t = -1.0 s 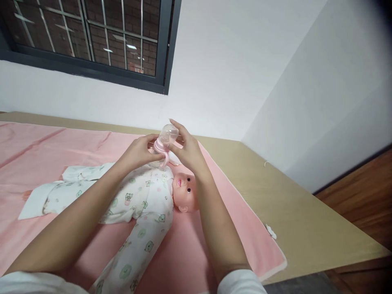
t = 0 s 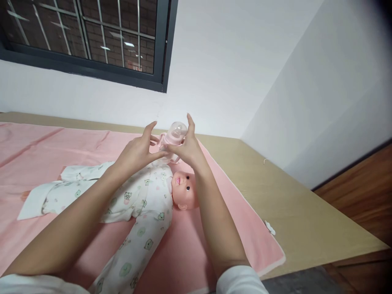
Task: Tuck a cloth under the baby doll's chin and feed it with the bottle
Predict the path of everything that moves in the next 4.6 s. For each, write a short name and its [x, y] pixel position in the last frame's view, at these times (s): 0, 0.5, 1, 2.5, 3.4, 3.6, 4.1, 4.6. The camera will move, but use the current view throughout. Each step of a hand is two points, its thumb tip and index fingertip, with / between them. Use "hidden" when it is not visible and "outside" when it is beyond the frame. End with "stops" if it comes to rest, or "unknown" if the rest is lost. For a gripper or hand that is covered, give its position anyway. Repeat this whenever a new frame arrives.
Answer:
baby bottle with pink collar and handles: [170, 147] [192, 154] [205, 158] stops
clear plastic bottle cap: [178, 132] [198, 142] [209, 148] stops
left hand: [166, 154]/[157, 123] [186, 192]/[171, 204] [197, 203]/[198, 205] unknown

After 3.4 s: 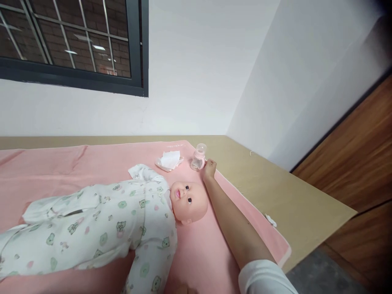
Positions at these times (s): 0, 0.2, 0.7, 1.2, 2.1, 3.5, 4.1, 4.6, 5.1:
baby bottle with pink collar and handles: [198, 160] [198, 160] [198, 160] [198, 160] [197, 160] [168, 164] [147, 171] [141, 165] [108, 155]
clear plastic bottle cap: [201, 149] [201, 149] [201, 149] [201, 149] [200, 149] [175, 141] [162, 156] [183, 142] [199, 163]
left hand: [195, 214]/[200, 216] [197, 214]/[199, 217] [194, 207]/[197, 213] [197, 210]/[194, 212] [194, 211]/[199, 211] [158, 178]/[150, 152] [155, 176]/[149, 148] [147, 170]/[144, 149] [115, 157]/[107, 144]
right hand: [209, 159]/[209, 160] [209, 159]/[209, 160] [208, 159]/[207, 160] [202, 151]/[207, 142] [196, 157]/[204, 144] [166, 161]/[179, 125] [153, 174]/[163, 138] [174, 154]/[186, 125] [196, 164]/[200, 155]

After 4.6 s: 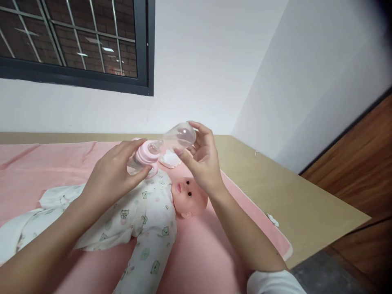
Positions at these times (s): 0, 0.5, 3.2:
baby bottle with pink collar and handles: [145, 158] [114, 149] [91, 163]
clear plastic bottle cap: [183, 136] [201, 161] [200, 165]
left hand: [149, 163]/[147, 143] [121, 152]/[114, 139] [106, 146]/[97, 139]
right hand: [175, 146]/[187, 120] [199, 162]/[203, 154] [202, 159]/[205, 157]

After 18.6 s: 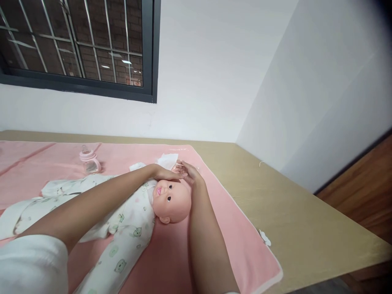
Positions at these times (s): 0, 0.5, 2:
baby doll in white patterned onesie: [118, 217] [112, 205] [112, 205]
white folded cloth: [168, 161] [166, 160] [133, 174]
left hand: [190, 179]/[183, 188] [157, 162]/[156, 166] [142, 171]/[145, 165]
right hand: [180, 161]/[178, 161] [173, 164]/[175, 165] [143, 157]/[142, 159]

